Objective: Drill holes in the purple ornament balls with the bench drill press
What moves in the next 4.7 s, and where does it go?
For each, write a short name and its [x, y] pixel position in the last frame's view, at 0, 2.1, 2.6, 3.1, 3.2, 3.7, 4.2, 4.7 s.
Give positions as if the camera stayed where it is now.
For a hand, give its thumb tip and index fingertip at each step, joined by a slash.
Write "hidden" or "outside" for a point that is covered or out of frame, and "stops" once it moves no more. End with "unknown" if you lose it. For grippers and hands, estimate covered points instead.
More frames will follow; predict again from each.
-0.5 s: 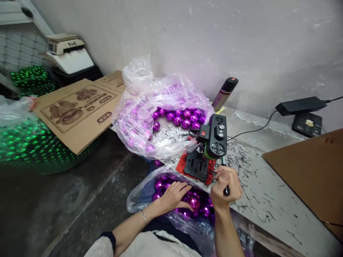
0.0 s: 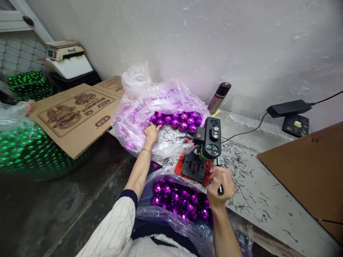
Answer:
drill press lever with black grip: [220, 187] [225, 177] stops
purple ornament ball: hidden hidden hidden [170, 151] [176, 164] [187, 178] [192, 159] [199, 162]
left hand: [160, 126]/[152, 125] [151, 140]/[152, 139] [152, 139]/[154, 138] [167, 151]/[168, 144] [171, 160]/[175, 159] [185, 178]/[185, 167] [192, 161]/[186, 155] [200, 169]/[194, 157]

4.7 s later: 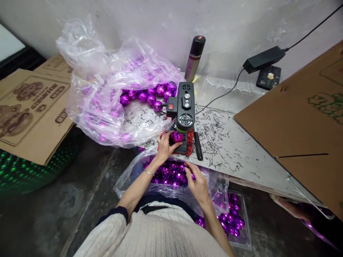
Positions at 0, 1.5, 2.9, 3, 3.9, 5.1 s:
drill press lever with black grip: [198, 146] [191, 156] [193, 154] [196, 154] [196, 154] [191, 156]
purple ornament ball: [158, 106] [158, 106] [158, 106] [160, 108] [176, 138] [179, 138]
left hand: [181, 142]/[174, 132] [182, 143]/[176, 133] [164, 105]/[159, 102] unknown
right hand: [187, 170]/[184, 162] [189, 150]/[185, 152] [191, 143]/[185, 151] [192, 142]/[186, 150] [192, 141]/[186, 148] [189, 149]/[184, 151]

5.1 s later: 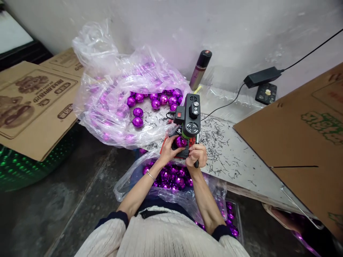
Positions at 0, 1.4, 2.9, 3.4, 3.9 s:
purple ornament ball: [138, 123] [141, 124] [182, 142] stops
left hand: [184, 147]/[179, 136] [144, 128]/[143, 116] [184, 148]/[181, 136] stops

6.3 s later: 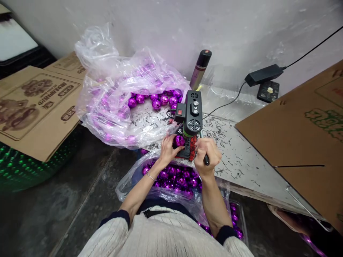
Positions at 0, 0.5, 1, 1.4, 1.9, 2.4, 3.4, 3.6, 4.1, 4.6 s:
drill press lever with black grip: [206, 156] [200, 159] [198, 160] [198, 159] [206, 155] [202, 158] [208, 154] [207, 155] [205, 157] [198, 160]
purple ornament ball: [179, 141] [183, 141] [182, 140] [182, 141] [177, 157] hidden hidden hidden hidden hidden
purple ornament ball: [156, 105] [156, 105] [156, 105] [156, 105] [156, 105] [156, 105] [172, 141] [178, 141] [182, 142] [182, 142]
left hand: [184, 146]/[178, 136] [187, 148]/[181, 136] [187, 147]/[181, 136] [186, 147]/[181, 136] [184, 166]/[179, 149] [159, 115]/[156, 109] [175, 141]/[171, 135] [181, 145]/[175, 136] [185, 147]/[180, 135] [185, 146]/[180, 136]
right hand: [200, 144]/[195, 152] [197, 149]/[191, 153] [194, 153]/[190, 155] [195, 153]/[189, 155] [201, 143]/[195, 150] [199, 147]/[192, 154] [202, 141]/[197, 149] [201, 142]/[196, 150] [200, 145]/[194, 151] [195, 152]/[189, 154]

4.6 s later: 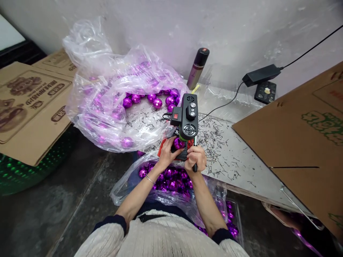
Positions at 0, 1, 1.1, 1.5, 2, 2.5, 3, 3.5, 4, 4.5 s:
drill press lever with black grip: [195, 163] [202, 161] [199, 163] [199, 163] [201, 162] [205, 159] [204, 161] [204, 162] [195, 165] [195, 164]
purple ornament ball: [179, 143] [173, 164] [170, 178] hidden hidden hidden hidden hidden hidden hidden
purple ornament ball: [158, 103] [158, 103] [158, 103] [155, 105] [158, 107] [170, 142] [180, 146] [180, 143] stops
left hand: [183, 148]/[177, 137] [177, 173]/[172, 155] [174, 189]/[171, 168] [161, 111]/[157, 104] [160, 106]/[157, 103] [174, 143]/[168, 135] [181, 152]/[178, 139] stops
right hand: [192, 155]/[186, 157] [198, 149]/[191, 156] [197, 150]/[190, 157] [196, 151]/[189, 157] [197, 150]/[190, 157] [200, 146]/[193, 154] [199, 147]/[192, 154] [198, 149]/[191, 154] [192, 155]/[186, 157] [191, 157]/[187, 158]

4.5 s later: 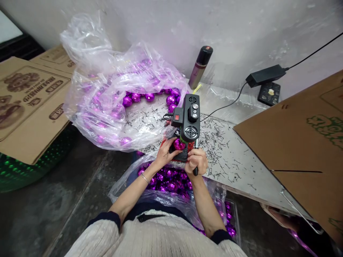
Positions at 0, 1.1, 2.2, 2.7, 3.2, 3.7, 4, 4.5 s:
drill press lever with black grip: [196, 167] [200, 166] [198, 167] [199, 167] [203, 164] [203, 165] [202, 166] [196, 167]
purple ornament ball: [180, 144] [172, 184] hidden hidden hidden hidden hidden hidden
purple ornament ball: [170, 101] [170, 101] [153, 116] [164, 142] [174, 143] [177, 146] stops
left hand: [181, 151]/[177, 138] [179, 192]/[178, 171] [152, 113]/[151, 109] [166, 140]/[165, 135] [178, 147]/[173, 138] [183, 151]/[179, 139] stops
right hand: [191, 160]/[187, 160] [198, 154]/[190, 160] [195, 155]/[189, 161] [197, 154]/[190, 161] [199, 152]/[192, 159] [198, 153]/[191, 159] [198, 154]/[191, 159] [192, 158]/[187, 160]

